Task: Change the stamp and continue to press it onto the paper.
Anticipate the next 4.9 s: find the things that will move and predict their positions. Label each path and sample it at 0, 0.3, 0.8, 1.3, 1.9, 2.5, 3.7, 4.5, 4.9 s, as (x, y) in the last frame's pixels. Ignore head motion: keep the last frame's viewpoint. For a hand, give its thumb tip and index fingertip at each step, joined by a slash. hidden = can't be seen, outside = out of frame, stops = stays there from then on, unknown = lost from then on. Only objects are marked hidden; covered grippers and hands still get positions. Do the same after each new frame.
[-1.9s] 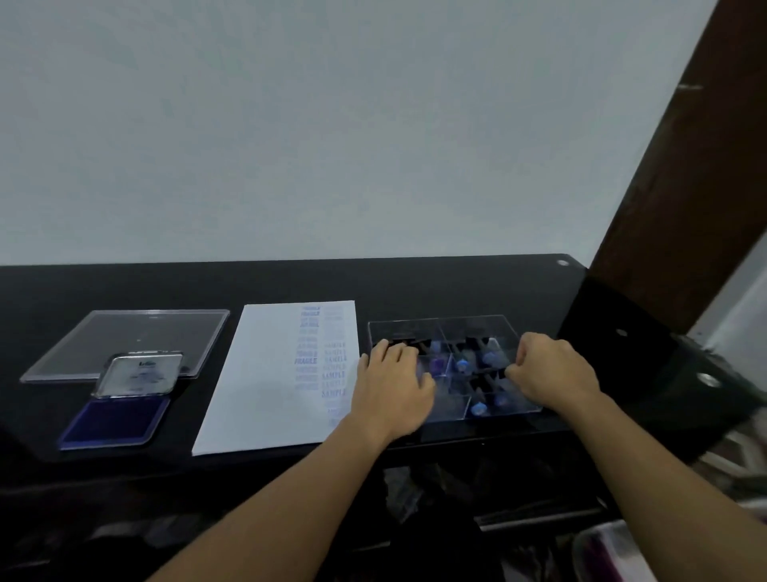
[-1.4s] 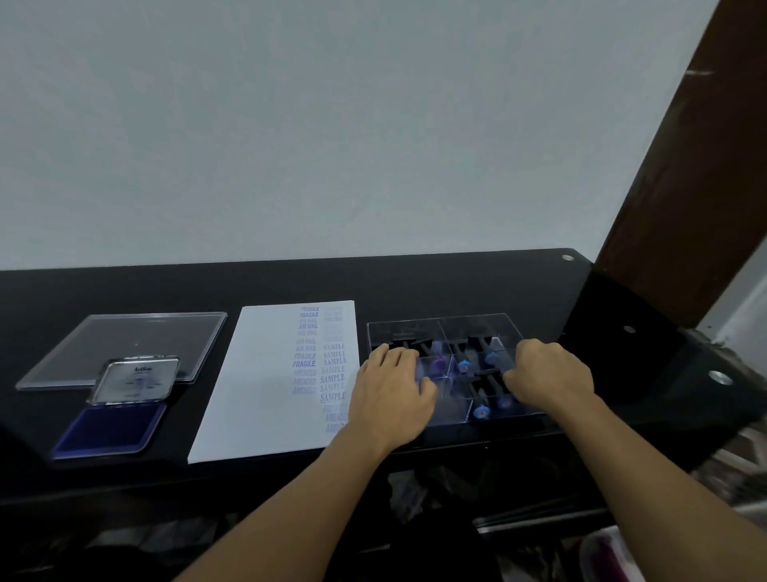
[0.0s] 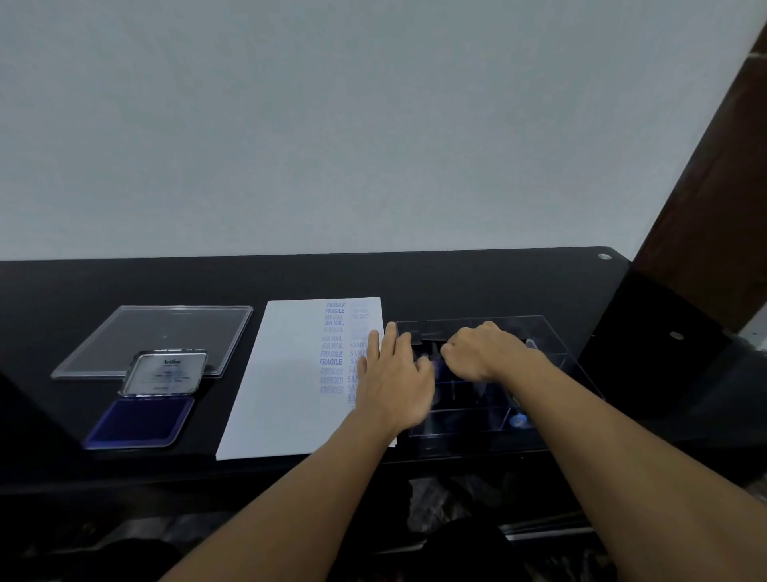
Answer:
purple-handled rubber stamp: (447, 358) (452, 335) (418, 320) (247, 356) (139, 393) hidden hidden (269, 370) (345, 353)
left hand: (419, 356)/(407, 331) (421, 357)/(409, 332) (313, 360)/(298, 329) (106, 403)/(112, 387) (55, 417)/(44, 395) (56, 419)/(47, 398) (56, 418)/(47, 396) (166, 372)/(172, 356) (254, 383)/(258, 364)
right hand: (448, 343)/(461, 362) (455, 332)/(456, 340) (420, 318)/(424, 318) (222, 374)/(232, 372) (103, 397)/(117, 395) (94, 396)/(106, 389) (97, 397)/(102, 391) (250, 366)/(262, 372) (327, 345)/(342, 353)

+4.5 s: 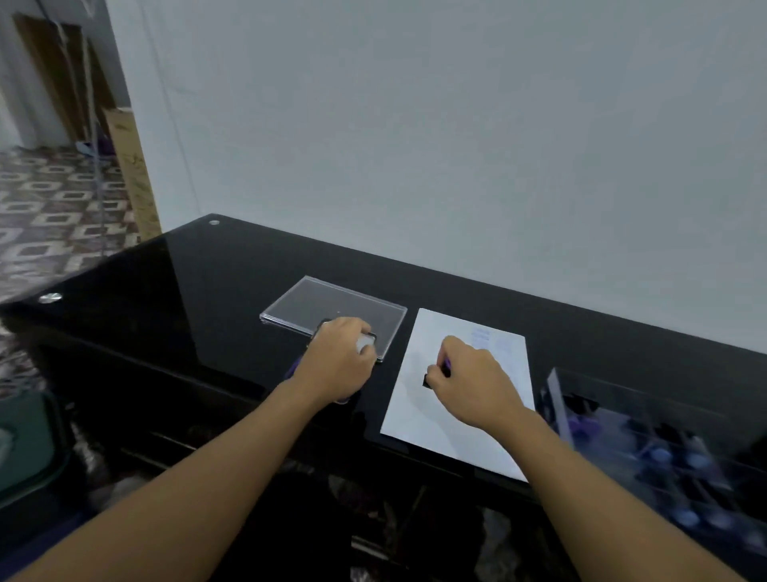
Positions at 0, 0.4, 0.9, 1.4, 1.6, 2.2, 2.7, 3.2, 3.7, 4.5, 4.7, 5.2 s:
purple-handled rubber stamp: (437, 372) (510, 383) (491, 398) (483, 397) (476, 404) hidden hidden hidden (491, 364) (511, 366) (516, 369) (467, 361)
left hand: (364, 345)/(365, 333) (427, 379)/(427, 363) (428, 392)/(430, 369) (428, 391)/(429, 369) (428, 391)/(429, 369) (429, 392)/(429, 368) (429, 393)/(429, 369) (428, 392)/(429, 369) (428, 392)/(428, 370) (428, 392)/(428, 369) (428, 390)/(427, 369) (365, 339)/(370, 323)
right hand: (434, 364)/(446, 373) (507, 370)/(520, 383) (486, 387)/(499, 395) (476, 392)/(488, 394) (477, 392)/(488, 397) (479, 388)/(488, 392) (479, 392)/(487, 393) (480, 390)/(487, 394) (496, 352)/(507, 359) (515, 351)/(527, 361) (519, 355)/(531, 364) (468, 349)/(480, 355)

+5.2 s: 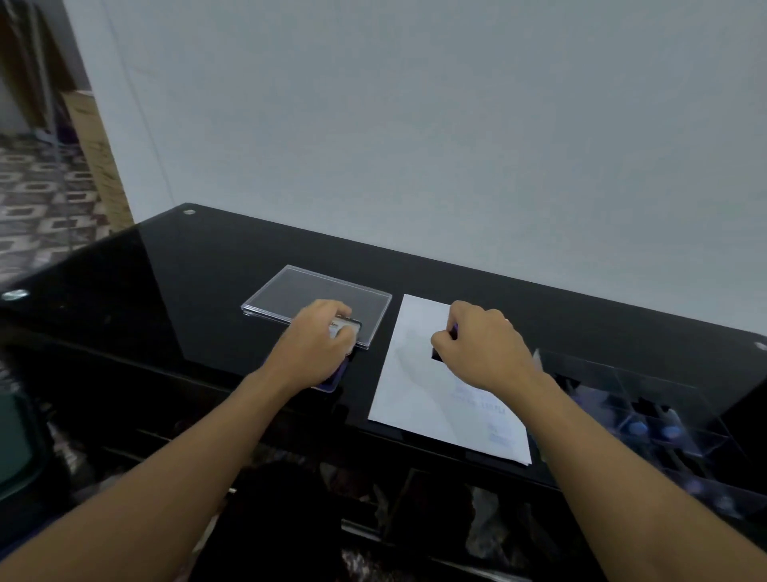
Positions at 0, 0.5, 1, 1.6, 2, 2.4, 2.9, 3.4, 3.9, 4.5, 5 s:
purple-handled rubber stamp: (446, 343) (329, 340) hidden hidden hidden hidden hidden (362, 347) (465, 366) (467, 385) (460, 391)
left hand: (345, 326)/(349, 310) (249, 331)/(243, 321) (250, 340)/(244, 322) (250, 339)/(244, 324) (250, 339)/(244, 324) (250, 339)/(244, 324) (250, 339)/(243, 322) (272, 323)/(274, 312) (386, 350)/(388, 338) (392, 378)/(394, 356) (393, 377)/(394, 355)
right hand: (447, 331)/(458, 337) (319, 336)/(331, 338) (286, 334)/(297, 335) (285, 331)/(293, 330) (288, 339)/(293, 335) (286, 334)/(295, 334) (288, 337)/(295, 334) (356, 338)/(369, 345) (466, 354)/(476, 363) (465, 375)/(476, 381) (461, 382)/(471, 387)

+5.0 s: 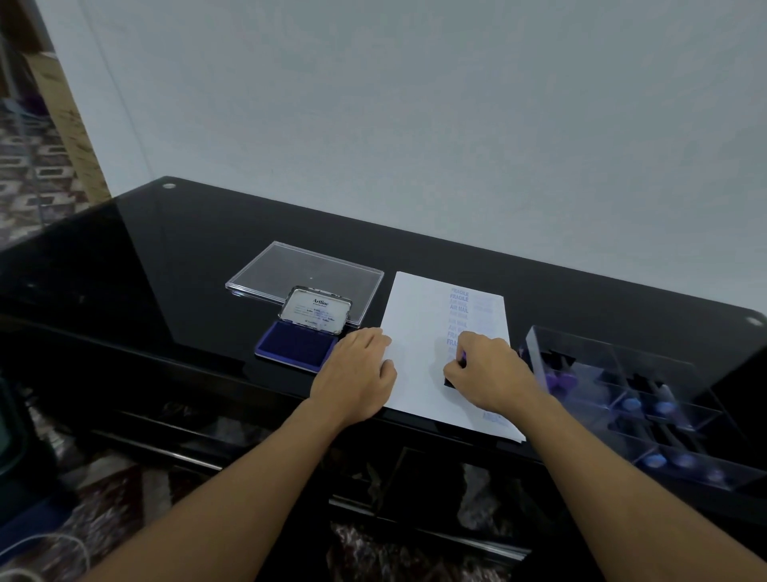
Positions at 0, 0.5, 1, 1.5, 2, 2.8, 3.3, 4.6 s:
purple-handled rubber stamp: (457, 371) (452, 375) (452, 376) hidden hidden (485, 334) (495, 335) (273, 329)
left hand: (387, 357)/(389, 334) (388, 357)/(389, 339) (389, 358)/(389, 337) (390, 357)/(389, 335) (388, 357)/(389, 334) (388, 358)/(389, 337) (387, 347)/(388, 327) (237, 319)/(230, 301)
right hand: (458, 362)/(468, 367) (459, 360)/(467, 364) (458, 359)/(465, 362) (458, 363)/(464, 366) (459, 360)/(466, 363) (488, 321)/(500, 329) (497, 319)/(509, 329) (265, 318)/(277, 314)

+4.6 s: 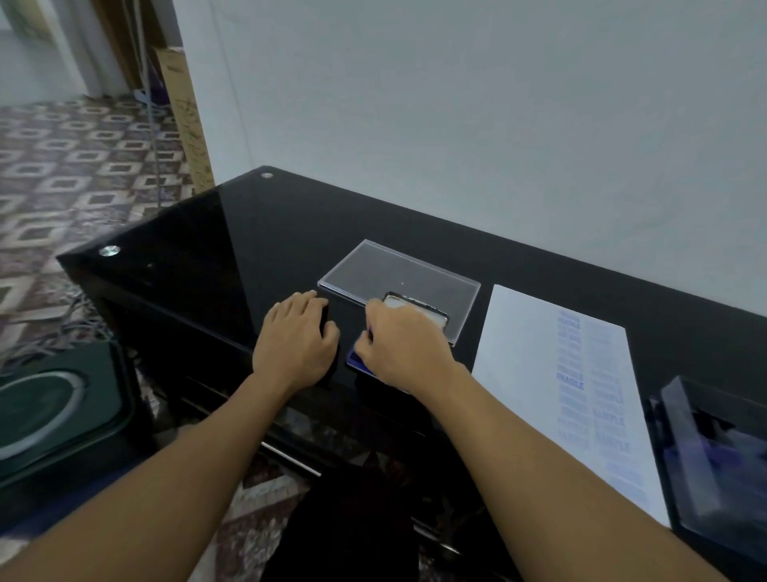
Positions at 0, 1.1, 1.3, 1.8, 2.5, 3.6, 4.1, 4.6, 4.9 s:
purple-handled rubber stamp: (368, 340) hidden hidden hidden (460, 353) (580, 430) (572, 432) (563, 435) hidden
left hand: (329, 322)/(322, 300) (328, 321)/(322, 301) (328, 322)/(322, 301) (328, 322)/(322, 301) (378, 319)/(376, 301) (498, 398)/(493, 370) (498, 397)/(492, 369) (499, 395)/(496, 363) (498, 396)/(497, 364)
right hand: (361, 327)/(373, 324) (363, 330)/(373, 327) (362, 332)/(371, 330) (363, 330)/(373, 329) (456, 339)/(470, 350) (586, 417)/(603, 431) (578, 418)/(595, 433) (576, 416)/(589, 425) (578, 421)/(589, 427)

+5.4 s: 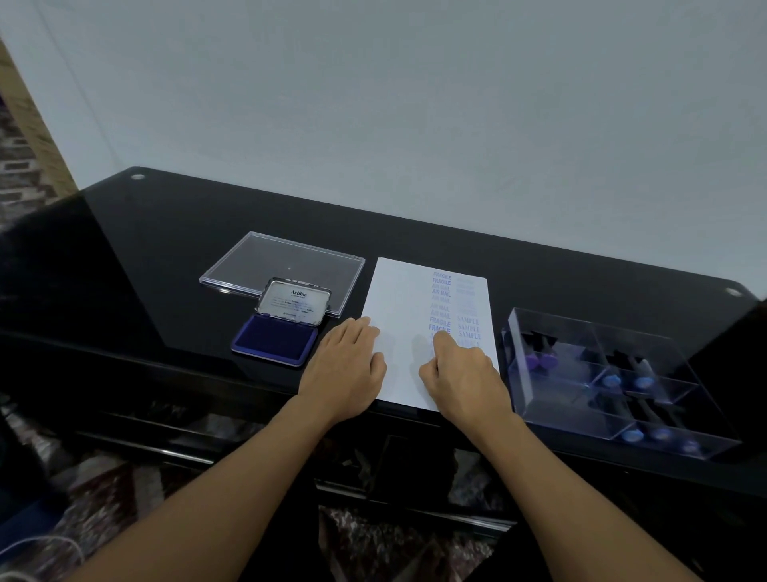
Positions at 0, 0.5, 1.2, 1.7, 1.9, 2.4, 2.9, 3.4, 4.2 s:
purple-handled rubber stamp: hidden hidden (464, 322) (533, 328) (579, 347) (580, 390) (589, 413) (595, 416) (595, 416)
purple-handled rubber stamp: (548, 356) (548, 356) (548, 356) (548, 356) (548, 356) (548, 356) (548, 356) (543, 357) (554, 309)
left hand: (376, 351)/(375, 325) (376, 351)/(375, 326) (376, 350)/(375, 326) (379, 340)/(377, 320) (432, 335)/(429, 314) (535, 362)/(529, 338) (528, 351)/(527, 332) (525, 348)/(521, 327) (458, 322)/(452, 296)
right hand: (439, 358)/(445, 362) (436, 353)/(444, 358) (461, 303)/(476, 316) (526, 319)/(537, 328) (573, 341)/(587, 348) (581, 374)/(599, 375) (594, 363)/(604, 368) (552, 339)/(537, 355) (547, 306)/(558, 307)

